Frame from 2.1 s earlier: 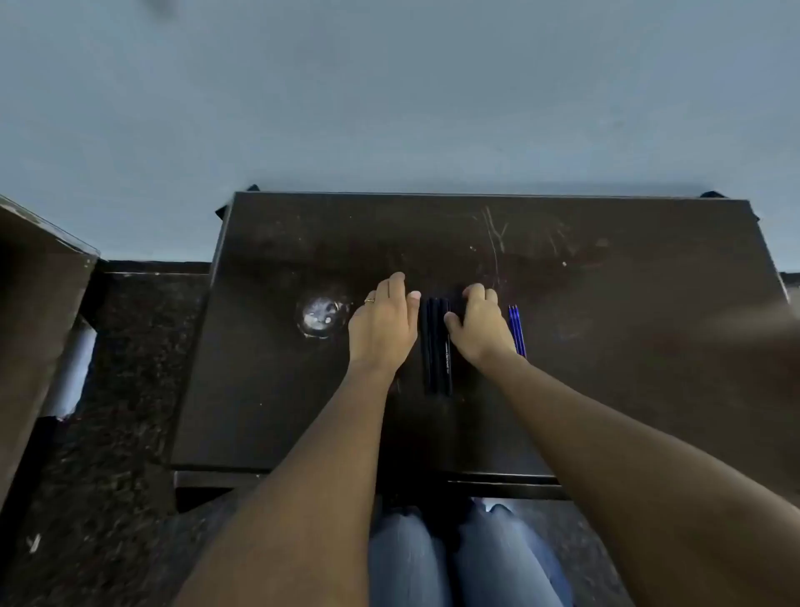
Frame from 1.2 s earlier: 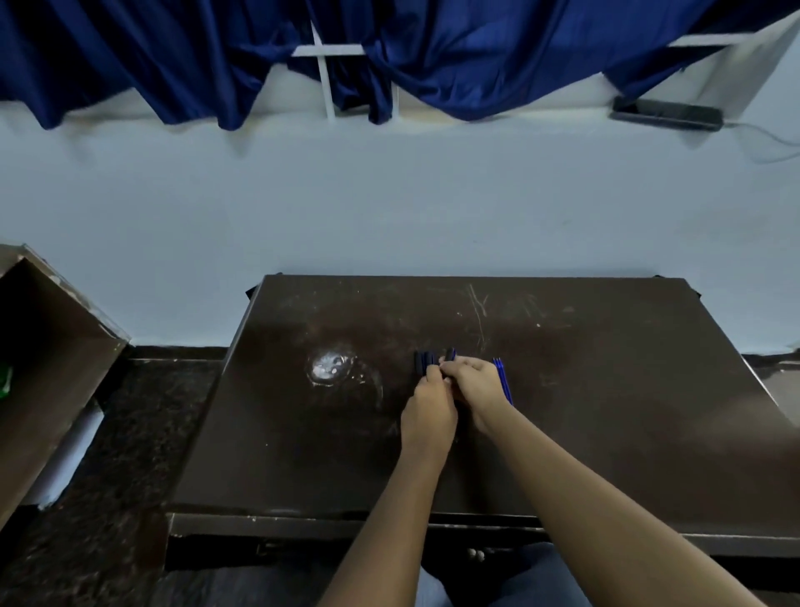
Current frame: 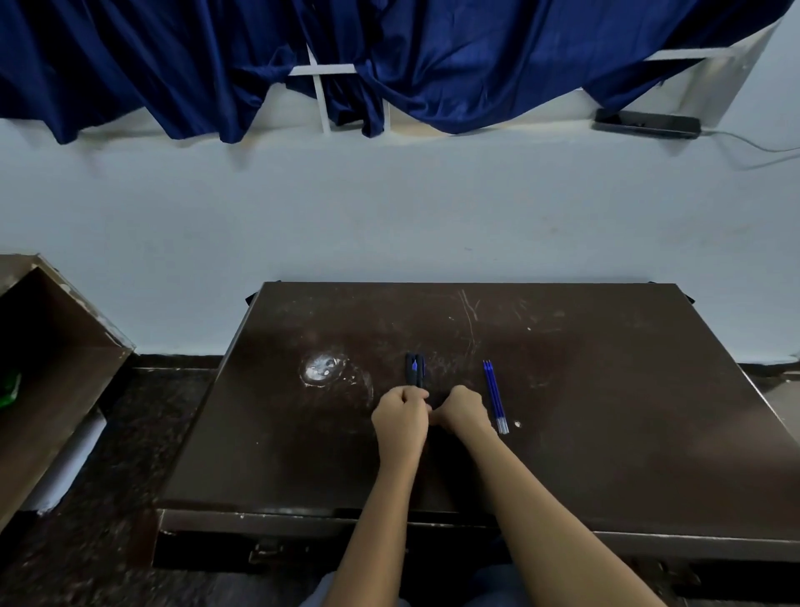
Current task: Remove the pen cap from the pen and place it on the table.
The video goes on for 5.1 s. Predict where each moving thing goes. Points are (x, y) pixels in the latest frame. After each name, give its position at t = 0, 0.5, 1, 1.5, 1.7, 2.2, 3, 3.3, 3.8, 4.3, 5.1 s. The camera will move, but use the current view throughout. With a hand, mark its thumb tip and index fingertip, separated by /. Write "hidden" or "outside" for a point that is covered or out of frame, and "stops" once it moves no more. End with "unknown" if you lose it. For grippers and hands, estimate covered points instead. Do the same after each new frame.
black pen barrel: (416, 389) (428, 392) (442, 396) (441, 377) (441, 370) (441, 355) hidden hidden hidden hidden hidden
black pen grip with blue tip: (415, 372) (431, 354) (448, 333) (453, 340) (452, 329) (446, 335) (475, 327) (466, 371) (452, 396) (437, 422) (437, 422)
blue ink cartridge: hidden hidden hidden hidden hidden hidden (460, 343) (429, 335) (401, 335) (392, 336) (401, 335)
left hand: (409, 390)/(425, 391) (420, 370)/(437, 391) (441, 342)/(450, 362) (443, 356)/(460, 376) (441, 351)/(460, 369) (440, 352)/(451, 356) (450, 361)/(469, 365) (421, 356)/(441, 353) (406, 358)/(424, 351) (410, 359)/(425, 353) (400, 356)/(417, 351)
right hand: (427, 414)/(444, 412) (414, 355)/(413, 359) (438, 331)/(432, 333) (446, 346)/(437, 342) (438, 335)/(435, 335) (443, 337)/(431, 335) (474, 330)/(464, 321) (465, 377)/(464, 377) (438, 404)/(448, 407) (408, 354)/(413, 352) (426, 333)/(419, 336)

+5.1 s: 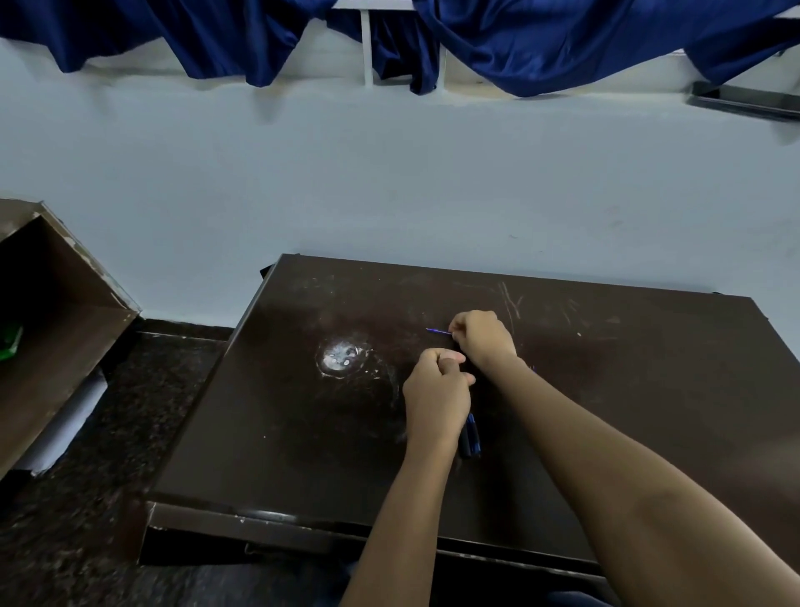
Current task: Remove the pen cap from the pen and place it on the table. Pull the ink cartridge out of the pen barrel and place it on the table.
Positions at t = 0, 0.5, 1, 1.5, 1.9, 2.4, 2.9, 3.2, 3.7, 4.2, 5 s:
black pen grip with blue tip: (475, 436) (475, 436) (475, 436) (475, 436) (475, 436) (475, 436) (475, 436) (475, 436) (471, 443) (481, 397) (501, 307)
blue ink cartridge: (448, 333) (448, 333) (452, 334) (470, 338) stops
blue ink cartridge: (536, 408) (536, 408) (536, 408) (536, 408) (538, 410) (541, 308) (484, 321) (463, 327) (466, 328) (469, 329) (476, 338)
left hand: (442, 357)/(463, 352) (443, 359)/(462, 352) (443, 355)/(462, 350) (453, 354)/(472, 351) (454, 354)/(470, 353) (455, 355)/(478, 361) (458, 346)/(479, 355) (446, 342)/(472, 351) (446, 344)/(471, 351) (451, 345)/(475, 351) (455, 352)/(474, 354)
right hand: (463, 329)/(453, 331) (464, 328)/(453, 327) (468, 331)/(453, 324) (524, 390)/(553, 395) (526, 402)/(551, 405) (543, 300)/(533, 308) (484, 318)/(475, 320) (488, 375)/(482, 372) (462, 420)/(475, 410) (491, 338)/(486, 346) (510, 296)/(502, 293)

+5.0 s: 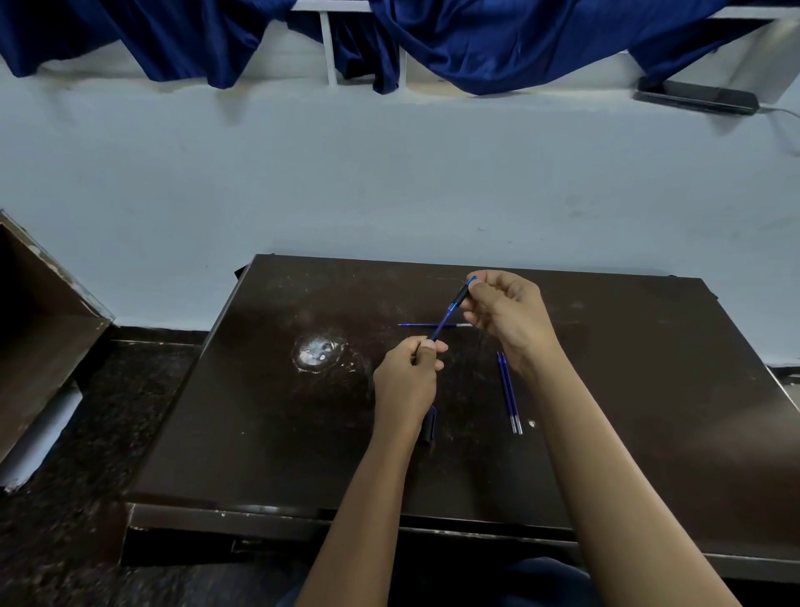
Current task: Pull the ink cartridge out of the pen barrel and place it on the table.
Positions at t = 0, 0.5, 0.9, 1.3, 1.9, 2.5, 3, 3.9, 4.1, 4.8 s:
black pen barrel: (429, 342) (433, 336) (437, 347) (440, 342) (436, 348) (427, 357) (435, 350) (413, 345) (406, 344) (417, 347)
black pen grip with blue tip: (461, 294) (447, 307) (459, 323) (455, 316) (456, 314) (453, 318) (449, 320) (430, 322) (419, 320) (429, 326)
left hand: (422, 339)/(441, 341) (423, 332)/(449, 349) (436, 349)/(448, 349) (431, 337)/(454, 346) (427, 327)/(446, 348) (438, 332)/(439, 343) (429, 328)/(455, 353) (413, 340)/(427, 350) (401, 344)/(420, 346) (413, 342)/(427, 350)
right hand: (472, 284)/(464, 282) (448, 301)/(440, 295) (465, 321)/(453, 311) (451, 314)/(449, 309) (449, 311)/(445, 309) (442, 316)/(441, 316) (439, 318)/(439, 323) (435, 317)/(433, 329) (430, 398)/(442, 385) (450, 426)/(462, 380)

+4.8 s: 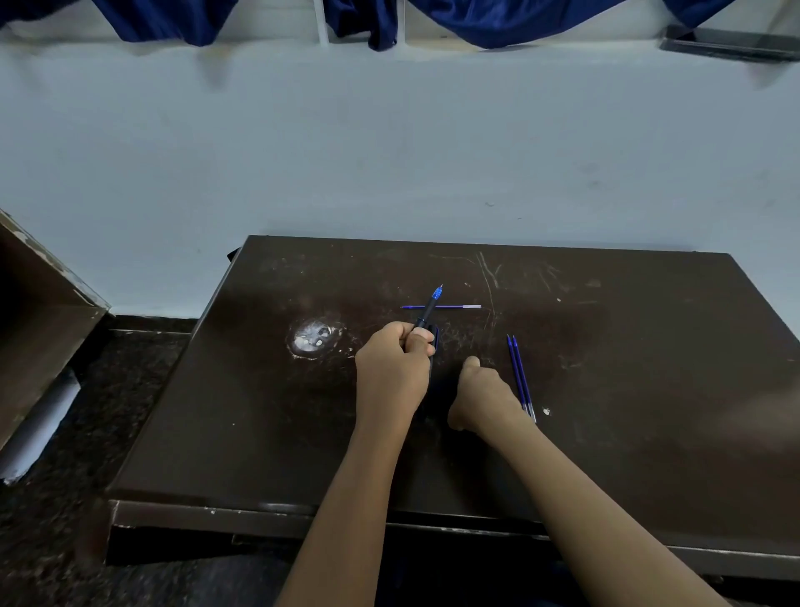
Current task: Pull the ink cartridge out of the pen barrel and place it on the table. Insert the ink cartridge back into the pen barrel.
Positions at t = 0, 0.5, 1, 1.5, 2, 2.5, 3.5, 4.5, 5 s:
black pen barrel: (418, 329) (422, 329) (433, 338) (417, 339) (433, 351) (458, 387) (475, 397) stops
black pen cap with blue clip: hidden hidden (487, 283) (432, 314) (449, 315) (458, 337) (467, 346) (467, 339) (467, 339)
black pen grip with blue tip: (430, 304) (433, 307) (450, 314) hidden hidden hidden hidden hidden hidden
left hand: (413, 323)/(428, 332) (417, 328)/(430, 333) (428, 333)/(442, 336) (413, 335)/(428, 345) (427, 354)/(442, 344) (438, 355)/(422, 335) (433, 349)/(426, 342) (421, 348)/(418, 339) (403, 322)/(413, 344)
right hand: (455, 415)/(468, 365) (450, 388)/(444, 373) (480, 288)/(492, 265) (426, 321)/(434, 290) (441, 317)/(461, 289) (454, 360)/(459, 357) (467, 380)/(478, 370) (427, 378)/(442, 378) (420, 368)/(425, 376)

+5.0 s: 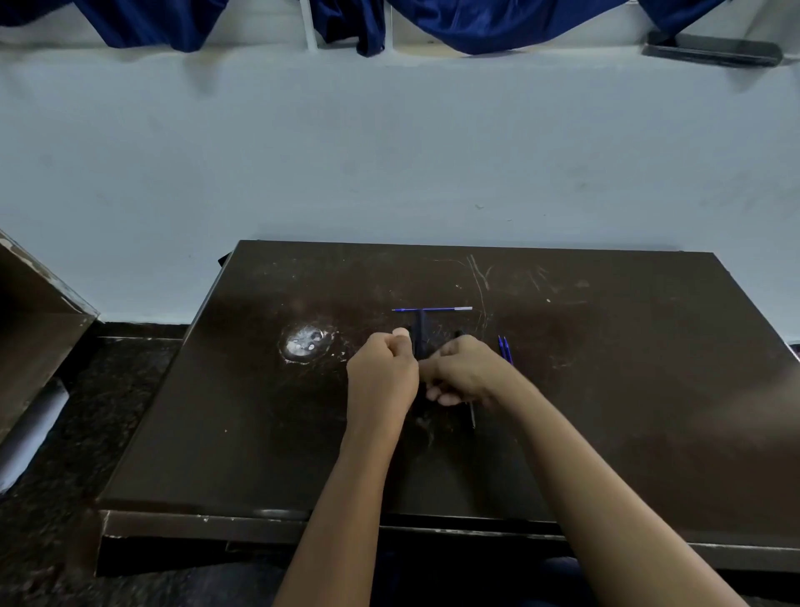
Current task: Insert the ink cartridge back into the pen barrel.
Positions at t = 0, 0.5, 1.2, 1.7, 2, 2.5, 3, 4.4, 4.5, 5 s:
black pen barrel: (418, 360) (421, 348) (432, 347) (432, 346) (437, 347) (434, 341) (433, 329) (408, 334) (415, 338) (423, 335)
black pen cap with blue clip: (420, 329) (431, 330) (440, 331) (441, 330) (445, 327) (441, 323) (443, 310) (442, 417) stops
black pen grip with blue tip: hidden hidden hidden hidden hidden hidden hidden (414, 315) (425, 318) (435, 319)
left hand: (397, 325)/(407, 347) (414, 338)/(432, 355) (435, 337)/(452, 345) (433, 340)/(453, 347) (437, 338)/(458, 346) (433, 329)/(455, 355) (440, 318)/(462, 335) (409, 337)/(433, 345) (419, 335)/(439, 347) (426, 330)/(443, 360)
right hand: (414, 370)/(419, 379) (430, 308)/(431, 332) (444, 322)/(434, 322) (443, 318)/(435, 321) (447, 315)/(440, 321) (432, 307)/(434, 327) (441, 303)/(433, 306) (431, 345)/(430, 342) (422, 317)/(426, 326) (426, 309)/(434, 324)

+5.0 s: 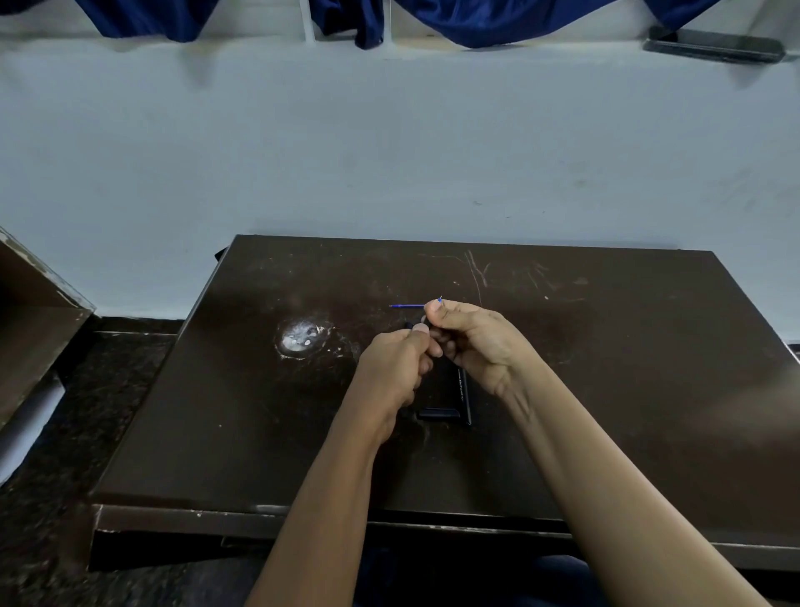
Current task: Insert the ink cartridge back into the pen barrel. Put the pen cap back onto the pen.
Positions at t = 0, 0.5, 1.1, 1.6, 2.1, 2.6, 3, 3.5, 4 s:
black pen barrel: (419, 330) (414, 369) (416, 344) (419, 336) (419, 334) (420, 333) (420, 338) (402, 330) (402, 330)
black pen grip with blue tip: (431, 314) (431, 302) (427, 309) (428, 311) (428, 312) (429, 313) (496, 283) (430, 398) (436, 402)
blue ink cartridge: hidden hidden hidden hidden hidden hidden (428, 323) (408, 312) (407, 310)
left hand: (421, 325)/(438, 356) (427, 309)/(443, 336) (423, 324)/(445, 350) (422, 326)/(445, 349) (423, 327)/(447, 349) (427, 336)/(448, 342) (412, 336)/(437, 346) (395, 326)/(423, 334) (400, 331)/(423, 335)
right hand: (422, 304)/(430, 320) (428, 291)/(412, 289) (417, 312)/(417, 318) (422, 308)/(405, 303) (421, 318)/(411, 311) (418, 311)/(419, 316) (491, 285)/(491, 266) (440, 395)/(429, 391) (416, 312)/(402, 322)

